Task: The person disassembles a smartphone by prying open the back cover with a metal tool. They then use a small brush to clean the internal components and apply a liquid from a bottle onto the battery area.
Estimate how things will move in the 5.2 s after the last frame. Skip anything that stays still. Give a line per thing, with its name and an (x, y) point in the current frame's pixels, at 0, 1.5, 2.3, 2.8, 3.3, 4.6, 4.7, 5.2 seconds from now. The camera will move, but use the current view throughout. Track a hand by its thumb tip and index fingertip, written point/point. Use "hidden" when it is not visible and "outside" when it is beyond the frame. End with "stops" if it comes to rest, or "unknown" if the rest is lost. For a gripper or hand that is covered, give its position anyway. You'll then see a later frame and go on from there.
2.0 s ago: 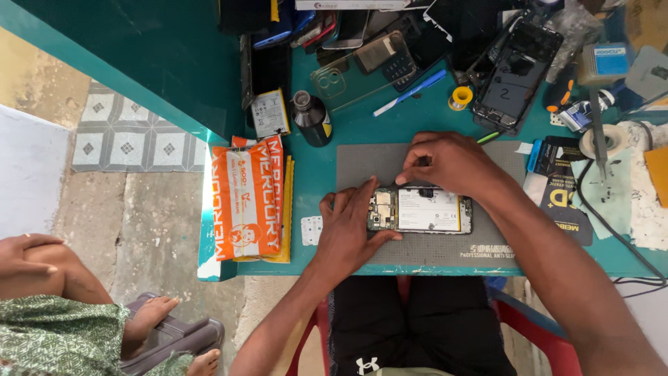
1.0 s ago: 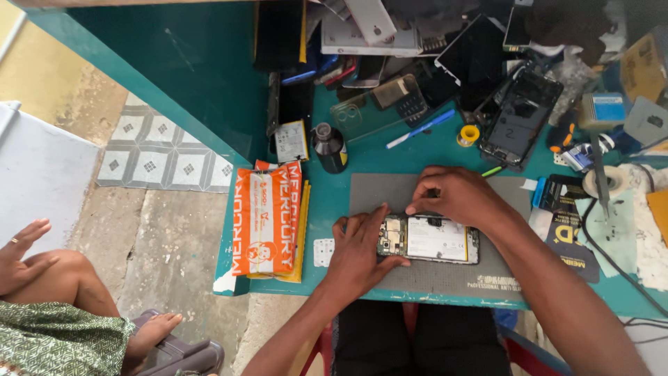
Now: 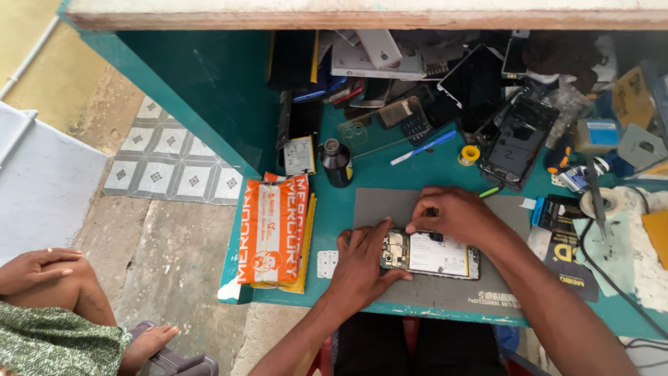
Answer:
small green and black brush: (480, 195) (483, 199) (476, 202) (479, 204) (475, 209) (477, 207) (474, 208) (470, 207)
left hand: (412, 281)/(385, 221) (411, 280)/(391, 224) (411, 280)/(392, 228) (410, 280)/(391, 228) (410, 281)/(391, 228) (411, 289)/(391, 241) stops
right hand: (409, 232)/(419, 223) (415, 237)/(413, 228) (407, 238)/(409, 230) (406, 235)/(410, 229) (403, 241)/(406, 229) (408, 243)/(409, 221) stops

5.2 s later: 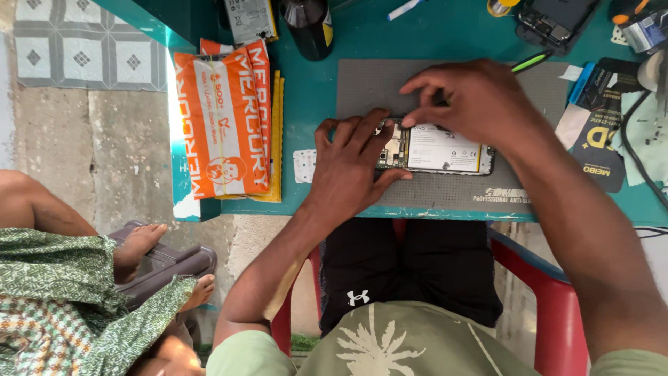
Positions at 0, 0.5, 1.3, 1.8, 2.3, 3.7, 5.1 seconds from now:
dark bottle of glue cleaner: (308, 24) (308, 24) (308, 24) (308, 24) hidden (447, 68) (448, 73)
small green and black brush: (514, 69) (515, 70) (556, 62) (494, 53) stops
left hand: (409, 180)/(387, 128) (408, 182)/(388, 131) (409, 182)/(389, 133) (409, 183)/(404, 140) stops
right hand: (410, 123)/(410, 88) (409, 125)/(409, 86) (439, 89)/(442, 60) (368, 64)/(382, 17) unknown

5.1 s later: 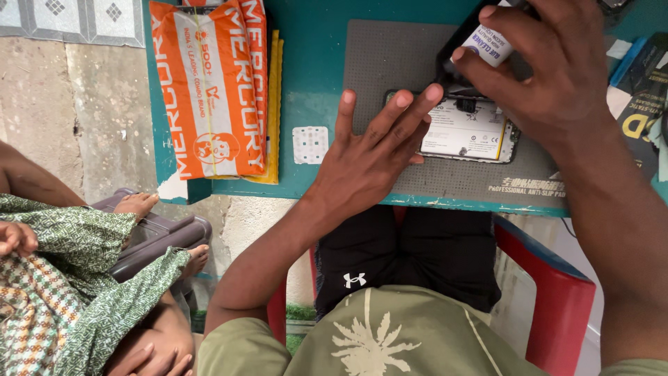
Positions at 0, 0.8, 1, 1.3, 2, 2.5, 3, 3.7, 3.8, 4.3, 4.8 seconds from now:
dark bottle of glue cleaner: (482, 44) (481, 44) (481, 44) (482, 40) (469, 7) (469, 15) (469, 15) (469, 15) (469, 15) (469, 15) hidden
small green and black brush: (542, 17) (542, 17) (542, 17) (542, 17) (542, 17) (555, 13) (554, 100) (472, 78) (471, 76) (450, 81) (440, 94)
right hand: (471, 65)/(463, 57) (468, 62)/(460, 54) (468, 60)/(461, 53) (495, 61)/(481, 46) (484, 32)/outside (529, 22)/(541, 13) (503, 60)/(509, 49) (441, 102)/(445, 86) (440, 99)/(447, 84) (425, 102)/(429, 94) (424, 104)/(428, 84)

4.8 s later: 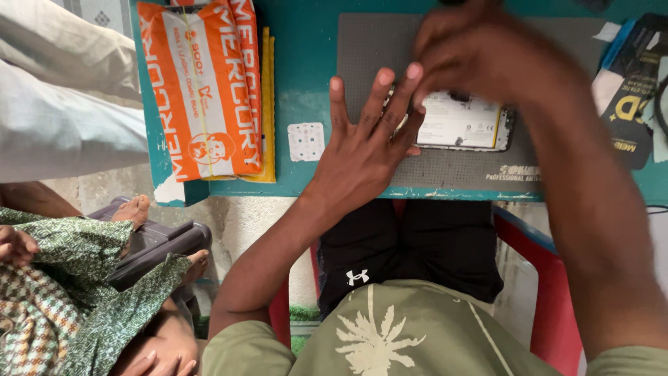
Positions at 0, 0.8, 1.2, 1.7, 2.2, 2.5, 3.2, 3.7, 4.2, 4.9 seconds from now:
small green and black brush: (435, 79) (421, 99) (423, 92) (420, 94) (419, 96) (423, 89) (421, 92) (442, 48) (448, 50) (495, 30)
right hand: (420, 92)/(423, 72) (425, 86)/(426, 70) (429, 87)/(425, 79) (420, 79)/(416, 74) (423, 82)/(415, 71) (427, 77)/(418, 62) (426, 77)/(419, 61) (420, 87)/(413, 66) (428, 85)/(419, 80) (438, 73)/(444, 68)

